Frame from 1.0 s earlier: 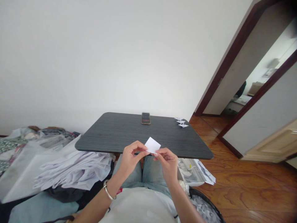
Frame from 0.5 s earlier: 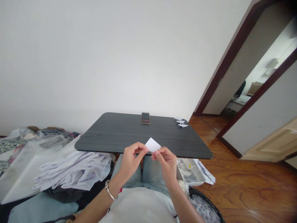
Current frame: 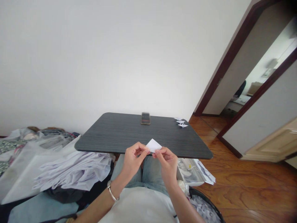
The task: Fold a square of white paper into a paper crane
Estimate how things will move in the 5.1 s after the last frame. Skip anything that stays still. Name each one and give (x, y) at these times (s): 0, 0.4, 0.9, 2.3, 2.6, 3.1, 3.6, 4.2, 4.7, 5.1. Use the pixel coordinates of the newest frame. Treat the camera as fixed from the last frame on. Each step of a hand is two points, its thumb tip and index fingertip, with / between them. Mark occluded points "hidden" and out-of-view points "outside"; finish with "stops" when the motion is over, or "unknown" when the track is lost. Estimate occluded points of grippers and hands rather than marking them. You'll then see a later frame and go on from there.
left hand: (149, 150)/(148, 153) (145, 145)/(145, 146) (149, 148)/(146, 146) (147, 146)/(147, 140) (153, 151)/(149, 145) (151, 152)/(147, 144) (152, 154)/(148, 143) (148, 154)/(144, 141) (147, 149)/(145, 139) (149, 153)/(147, 142)
right hand: (156, 150)/(157, 155) (157, 150)/(158, 155) (156, 149)/(158, 154) (156, 148)/(161, 151) (154, 150)/(160, 152) (152, 151)/(152, 155) (151, 152)/(154, 159) (153, 151)/(156, 158) (153, 150)/(156, 158) (148, 154)/(147, 153)

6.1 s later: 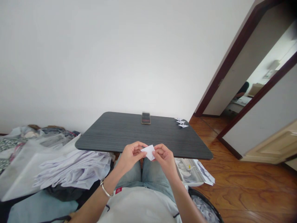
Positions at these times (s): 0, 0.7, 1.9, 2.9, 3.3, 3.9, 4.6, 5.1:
left hand: (148, 154)/(148, 148) (148, 153)/(149, 152) (148, 150)/(146, 150) (144, 145)/(145, 152) (145, 148)/(145, 156) (147, 148)/(145, 155) (145, 147)/(147, 149) (149, 150)/(150, 151)
right hand: (152, 151)/(153, 150) (153, 152)/(151, 154) (154, 149)/(153, 157) (154, 150)/(154, 157) (154, 150)/(153, 157) (154, 150)/(152, 157) (155, 148)/(153, 153) (153, 150)/(153, 153)

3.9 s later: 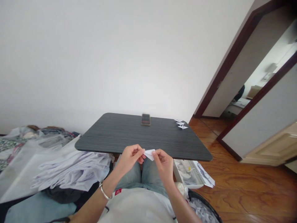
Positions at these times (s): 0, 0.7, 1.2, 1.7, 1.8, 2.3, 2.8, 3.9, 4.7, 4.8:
left hand: (147, 150)/(144, 156) (145, 148)/(146, 150) (148, 152)/(149, 152) (147, 152)/(149, 153) (147, 153)/(148, 154) (148, 152)/(147, 154) (149, 152)/(147, 156) (147, 155)/(147, 158) stops
right hand: (153, 152)/(152, 158) (154, 150)/(153, 154) (153, 151)/(153, 154) (151, 150)/(150, 152) (151, 151)/(150, 153) (151, 151)/(150, 155) (151, 152)/(150, 157) (153, 152)/(154, 158) stops

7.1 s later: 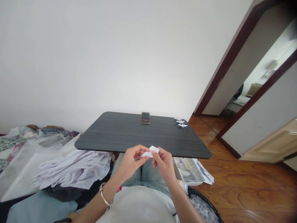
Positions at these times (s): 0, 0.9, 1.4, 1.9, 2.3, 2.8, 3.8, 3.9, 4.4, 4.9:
left hand: (149, 157)/(150, 152) (146, 152)/(146, 147) (147, 152)/(147, 148) (147, 151)/(147, 149) (146, 150)/(146, 151) (142, 146)/(144, 143) (144, 149)/(142, 143) (143, 147)/(142, 142) (144, 149)/(146, 142) (145, 149)/(146, 146)
right hand: (152, 150)/(154, 159) (151, 151)/(150, 150) (150, 152)/(151, 152) (152, 151)/(154, 149) (151, 152)/(151, 149) (153, 151)/(152, 154) (152, 152)/(150, 146) stops

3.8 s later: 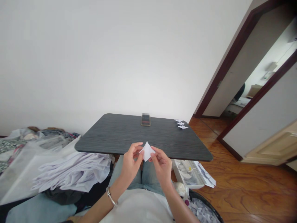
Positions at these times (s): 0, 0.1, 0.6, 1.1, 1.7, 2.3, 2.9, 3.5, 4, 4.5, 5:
folded white paper square: (147, 152) (147, 152) (147, 152) (147, 152) (145, 154) (142, 158) (145, 160) (145, 158) (146, 153) stops
left hand: (143, 151)/(142, 145) (143, 149)/(142, 144) (144, 151)/(145, 144) (145, 151)/(145, 148) (144, 149)/(142, 152) (143, 149)/(141, 157) (146, 150)/(150, 152) (144, 148)/(145, 148) (147, 157)/(147, 148) (147, 155)/(148, 147) (144, 154)/(147, 144)
right hand: (152, 154)/(150, 148) (152, 154)/(149, 149) (153, 154)/(149, 149) (152, 154)/(150, 149) (150, 154)/(148, 150) (143, 164)/(145, 159) (143, 173)/(142, 165) (141, 167)/(141, 166) (147, 157)/(142, 158) (146, 157)/(141, 163) (147, 158)/(142, 160)

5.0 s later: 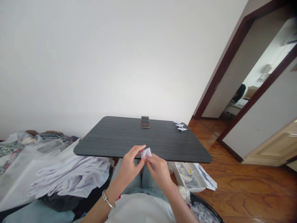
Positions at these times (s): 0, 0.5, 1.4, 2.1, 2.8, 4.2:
right hand: (147, 160)/(142, 163) (145, 160)/(140, 157) (152, 154)/(150, 155) (152, 154)/(152, 152) (154, 154)/(152, 153) (153, 156)/(151, 153)

